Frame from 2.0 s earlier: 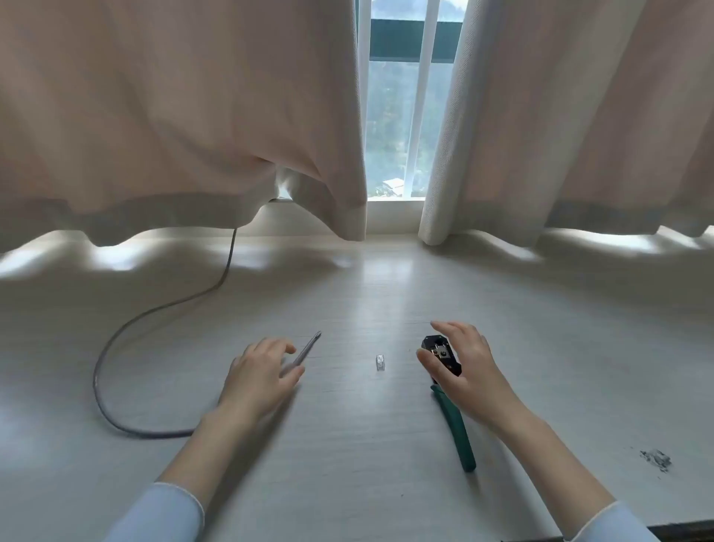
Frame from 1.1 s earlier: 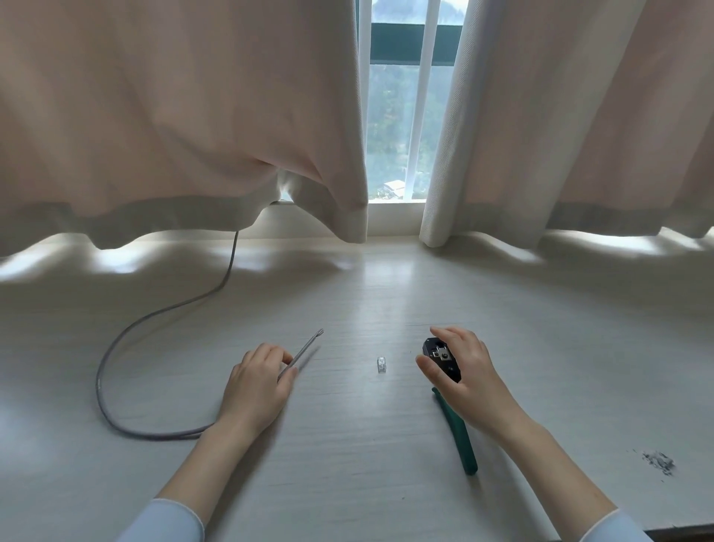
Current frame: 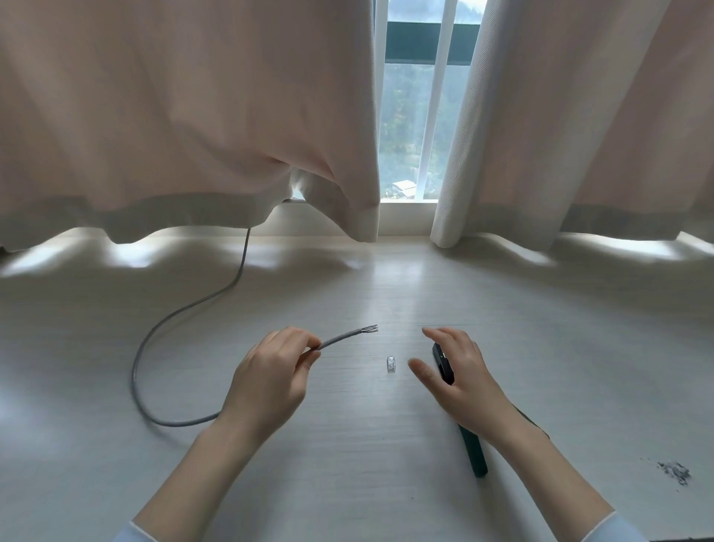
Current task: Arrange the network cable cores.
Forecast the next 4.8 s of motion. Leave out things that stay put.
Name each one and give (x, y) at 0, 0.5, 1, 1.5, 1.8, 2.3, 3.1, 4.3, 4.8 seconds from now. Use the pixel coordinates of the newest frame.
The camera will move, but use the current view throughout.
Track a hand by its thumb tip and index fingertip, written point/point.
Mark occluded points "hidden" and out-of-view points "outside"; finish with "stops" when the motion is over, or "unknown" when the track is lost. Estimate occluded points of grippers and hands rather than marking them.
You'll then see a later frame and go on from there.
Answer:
gray network cable: (136, 394) (141, 392) (140, 391) (143, 394) (144, 396) (145, 397) (125, 387) (136, 399) (146, 408)
left hand: (311, 357)/(314, 354) (321, 362)/(328, 356) (323, 360)/(330, 356) (333, 352)/(338, 353) (352, 339)/(355, 358) (351, 345)/(357, 358) (358, 363)/(354, 371) (363, 368)/(358, 361) (354, 361)/(353, 367)
right hand: (415, 360)/(421, 325) (347, 361)/(354, 326) (366, 347)/(370, 353) (383, 344)/(384, 352) (379, 347)/(383, 354) (387, 341)/(389, 348) (400, 361)/(387, 344) (378, 359)/(377, 367) (377, 357)/(378, 373)

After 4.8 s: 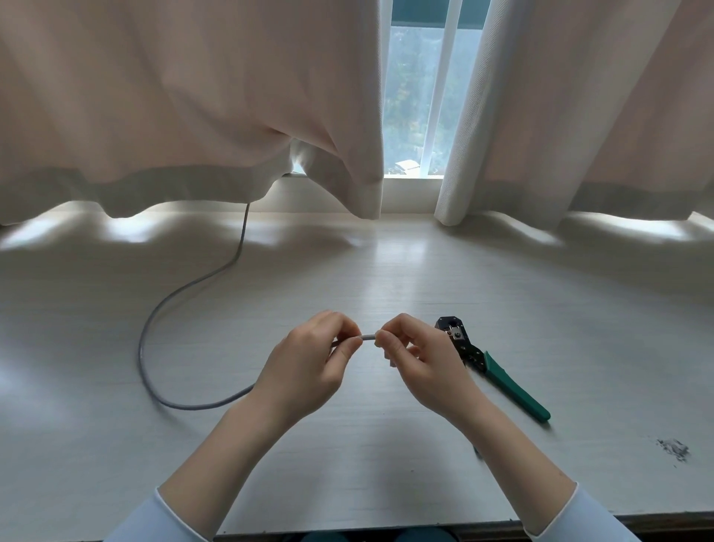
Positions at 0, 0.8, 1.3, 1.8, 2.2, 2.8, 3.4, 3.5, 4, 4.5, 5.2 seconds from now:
left hand: (356, 337)/(355, 343) (370, 335)/(369, 339) (355, 327)/(357, 339) (360, 330)/(365, 348) (368, 343)/(372, 361) (365, 335)/(369, 356) (364, 335)/(366, 349) (365, 334)/(367, 348) (363, 334)/(363, 348) (376, 344)/(372, 345) (367, 339)/(373, 354)
right hand: (379, 333)/(380, 349) (378, 333)/(379, 338) (394, 322)/(393, 329) (379, 330)/(376, 337) (383, 318)/(382, 325) (373, 341)/(375, 349) (379, 336)/(377, 341) (382, 334)/(379, 340) (387, 318)/(381, 330) (375, 337)/(382, 344) (382, 335)/(379, 347)

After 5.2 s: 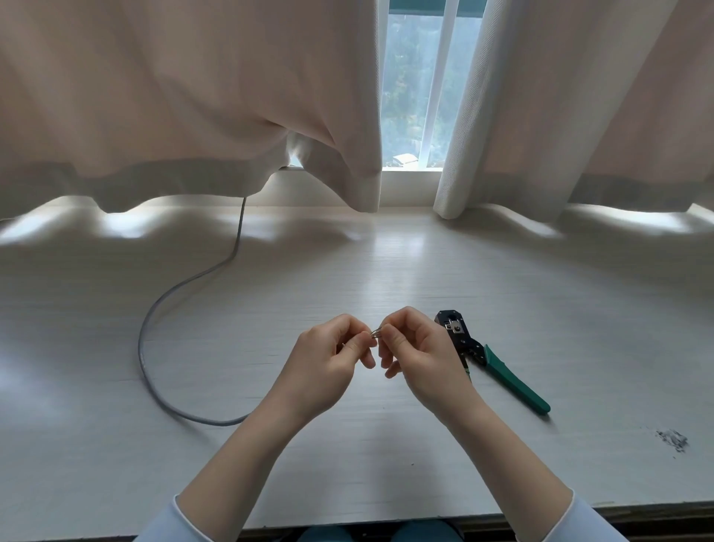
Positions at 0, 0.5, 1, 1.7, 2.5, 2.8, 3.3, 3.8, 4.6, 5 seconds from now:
right hand: (382, 329)/(379, 342) (393, 318)/(389, 327) (372, 337)/(371, 339) (376, 340)/(376, 344) (375, 340)/(374, 343) (375, 339)/(374, 342) (378, 341)/(381, 347) (375, 338)/(377, 341) (382, 327)/(383, 336) (375, 329)/(375, 332)

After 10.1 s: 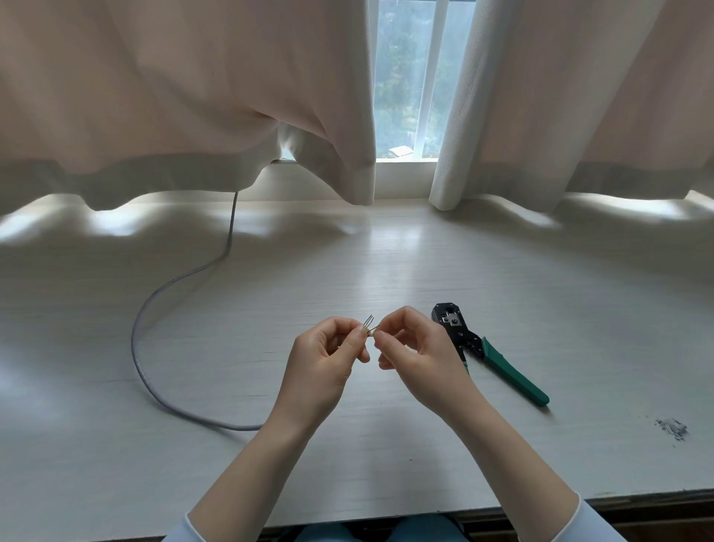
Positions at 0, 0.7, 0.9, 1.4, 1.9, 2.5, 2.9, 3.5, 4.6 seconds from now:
right hand: (374, 333)/(378, 339) (380, 319)/(381, 329) (377, 319)/(377, 328) (375, 333)/(376, 339) (372, 337)/(375, 346) (373, 334)/(376, 341) (375, 329)/(378, 337) (378, 324)/(376, 336) (384, 329)/(386, 336)

